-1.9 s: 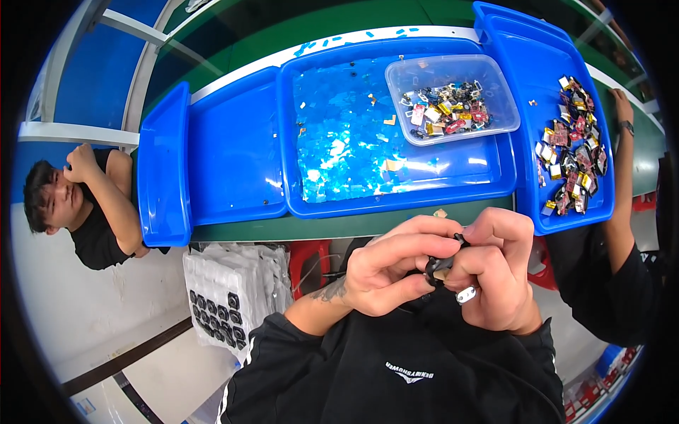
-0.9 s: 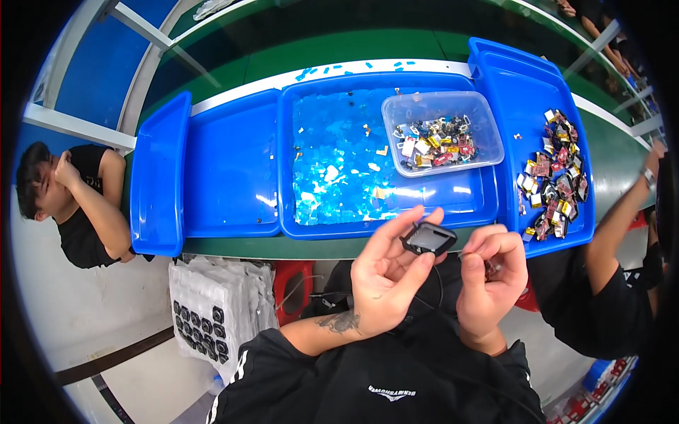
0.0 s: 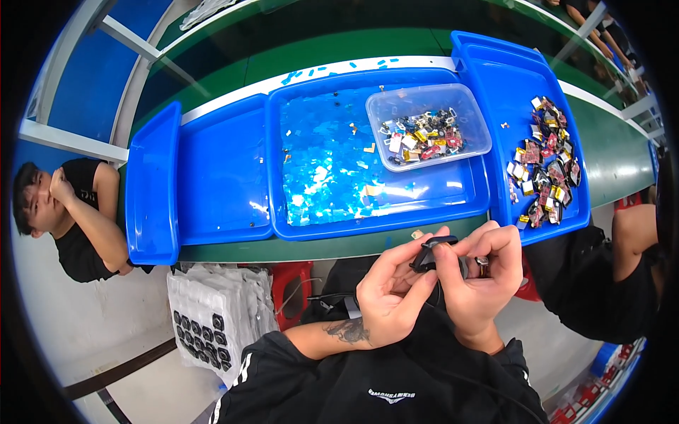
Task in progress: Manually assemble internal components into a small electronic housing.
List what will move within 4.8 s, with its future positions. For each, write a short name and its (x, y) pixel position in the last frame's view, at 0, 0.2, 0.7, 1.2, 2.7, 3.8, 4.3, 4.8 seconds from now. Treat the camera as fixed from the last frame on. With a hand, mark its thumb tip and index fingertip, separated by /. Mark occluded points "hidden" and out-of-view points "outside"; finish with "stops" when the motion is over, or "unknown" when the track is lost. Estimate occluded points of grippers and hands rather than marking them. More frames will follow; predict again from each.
black square watch housing: (433, 252) (433, 265) (424, 269) (421, 258) (420, 248) (434, 256) (432, 256) (427, 261)
red circuit board with battery: (477, 265) (475, 254) (457, 254) (463, 247) (481, 253) (460, 283) (460, 282) (444, 294)
small tan square of backing film: hidden hidden hidden hidden (422, 235) hidden (435, 249) hidden
left hand: (431, 276)/(423, 237) (427, 289)/(415, 250) (429, 288)/(414, 249) (413, 280)/(407, 241) (416, 239)/(410, 231) (428, 267)/(434, 234) (426, 267)/(430, 232) (421, 280)/(423, 241)
right hand: (438, 244)/(473, 247) (438, 254)/(470, 234) (430, 258)/(441, 228) (424, 254)/(431, 240) (439, 242)/(453, 229) (458, 267)/(448, 241) (448, 268)/(445, 242) (449, 276)/(439, 247)

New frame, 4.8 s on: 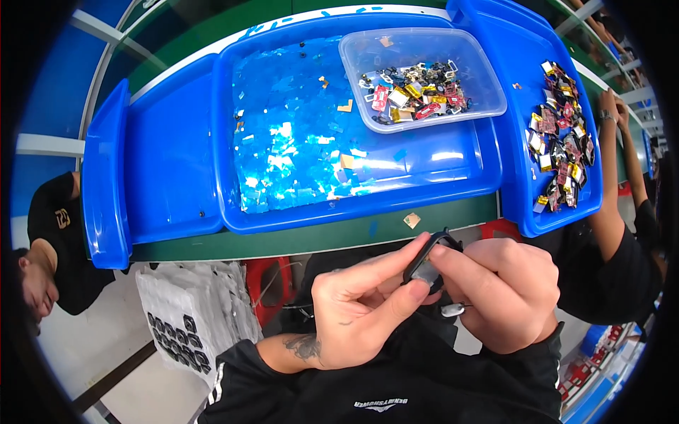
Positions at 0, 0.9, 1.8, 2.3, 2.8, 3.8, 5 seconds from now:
black square watch housing: (430, 262) (423, 257) (414, 261) (417, 268) (414, 261) (344, 233) (366, 220)
red circuit board with battery: (455, 308) (451, 291) (430, 302) (444, 308) (431, 284) (480, 205) (430, 242)
left hand: (421, 287)/(423, 232) (415, 287)/(417, 233) (411, 294)/(409, 237) (414, 296)/(408, 245) (410, 294)/(405, 240) (346, 242)/(342, 201) (356, 226)/(364, 191)
right hand: (459, 280)/(450, 244) (439, 272)/(434, 257) (429, 277)/(434, 260) (430, 265)/(439, 254) (432, 258)/(434, 246) (452, 199)/(462, 175) (442, 258)/(439, 228)

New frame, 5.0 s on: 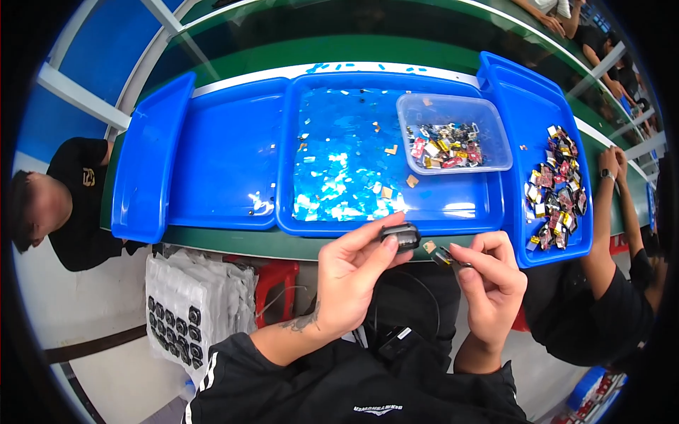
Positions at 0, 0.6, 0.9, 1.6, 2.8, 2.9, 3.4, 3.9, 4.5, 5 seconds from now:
black square watch housing: (400, 236) (411, 236) (421, 240) (426, 242) (409, 234) (406, 230) (395, 260) (401, 286) (402, 257) (396, 235)
red circuit board with battery: (446, 258) (439, 265) (425, 262) (420, 261) (408, 269) (411, 263) (423, 277) (429, 294) (427, 273) (416, 246)
left hand: (392, 239)/(401, 214) (402, 243)/(420, 218) (410, 254)/(419, 219) (411, 263)/(418, 228) (392, 246)/(398, 213) (389, 247)/(387, 205) (398, 276)/(410, 258) (393, 294)/(409, 284) (402, 273)/(409, 264) (391, 254)/(398, 248)
right hand: (453, 272)/(454, 247) (444, 265)/(447, 250) (438, 262)/(443, 249) (428, 261)/(432, 254) (401, 286)/(417, 258) (415, 272)/(427, 261) (418, 315)/(446, 275) (442, 296)/(442, 278) (458, 280)/(468, 273) (489, 147)/(486, 139)

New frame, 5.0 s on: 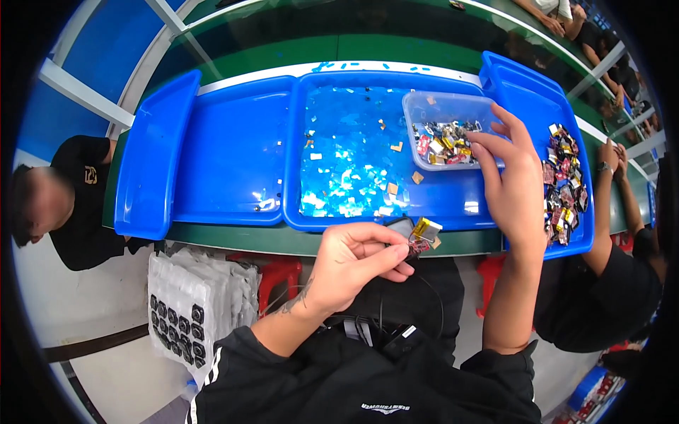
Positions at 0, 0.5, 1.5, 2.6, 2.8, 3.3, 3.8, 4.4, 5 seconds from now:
black square watch housing: (401, 230) (406, 224) (411, 226) (414, 226) (414, 228) (412, 221) (343, 39) (369, 43) (440, 32)
red circuit board with battery: (421, 241) (428, 237) (434, 236) (425, 230) (424, 231) (425, 222) (343, 32) (372, 43) (439, 31)
red circuit board with battery: hidden hidden hidden hidden hidden hidden hidden (550, 194) (588, 208)
left hand: (397, 248)/(403, 243) (406, 245)/(413, 239) (418, 249)/(421, 241) (419, 249)/(412, 199) (420, 246)/(403, 201) (414, 235)/(398, 194) (338, 43)/(334, 35) (362, 45)/(355, 34) outside
right hand: (490, 142)/(487, 134) (439, 245)/(440, 236) (448, 239)/(446, 226) (436, 236)/(446, 236) (434, 236)/(454, 216) (427, 235)/(442, 208) (529, 263)/(532, 255) (547, 206)/(550, 194) (593, 189)/(587, 168)

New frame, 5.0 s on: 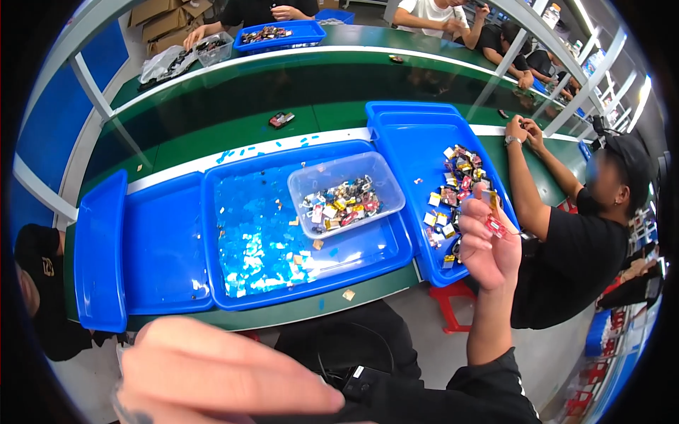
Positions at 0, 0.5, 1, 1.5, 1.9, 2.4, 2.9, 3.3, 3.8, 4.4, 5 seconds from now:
red circuit board with battery: (494, 220) (425, 258) (378, 263) (356, 278) (355, 277) (353, 285) (359, 294) (365, 297) (363, 290) hidden hidden
left hand: outside (399, 335)/(425, 295) (377, 284)/(395, 272) (345, 258)/(358, 252) (342, 260)/(353, 252) (338, 277)/(349, 266) (338, 282)/(351, 271) (346, 286)/(354, 277) (339, 287)/(339, 275) (253, 221)/(246, 197) (256, 224)/(261, 214)
right hand: (497, 201)/(484, 186) (435, 240)/(401, 210) (392, 250)/(386, 219) (378, 274)/(369, 252) (380, 280)/(380, 248) (368, 296)/(374, 285) (382, 290)/(385, 272) (390, 283)/(392, 275) (357, 298)/(362, 274) unknown

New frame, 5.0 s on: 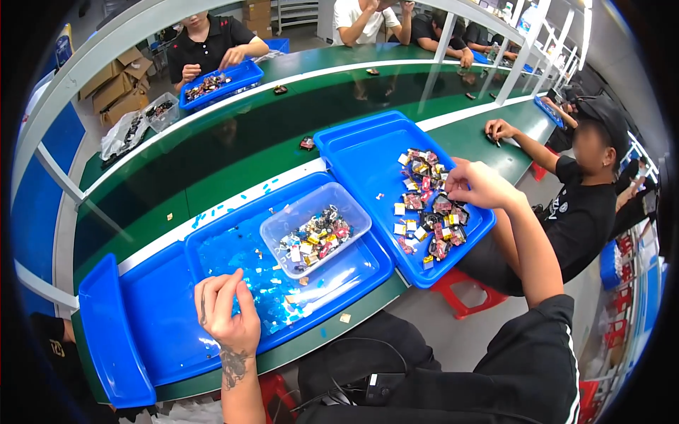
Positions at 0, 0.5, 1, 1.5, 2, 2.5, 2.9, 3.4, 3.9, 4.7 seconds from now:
black watch housing with attached circuit board: (442, 206) (444, 206) (442, 247) (377, 295) (369, 304) (364, 302) (337, 306) (329, 310) (323, 319) (326, 322)
left hand: (237, 282)/(237, 273) (237, 285)/(239, 277) (268, 297)/(270, 283) (364, 304)/(367, 284) (351, 302)/(364, 290) (341, 308)/(359, 286) (322, 323)/(340, 284) (336, 339)/(326, 290) (314, 341)/(325, 296) (327, 342)/(324, 300)
right hand: (454, 197)/(452, 190) (453, 207)/(455, 204) (466, 225)/(459, 227) (395, 287)/(392, 280) (382, 294)/(382, 286) (378, 293)/(381, 285) (377, 285)/(367, 270) (344, 322)/(344, 312) (343, 326)/(340, 320) (343, 331)/(343, 326)

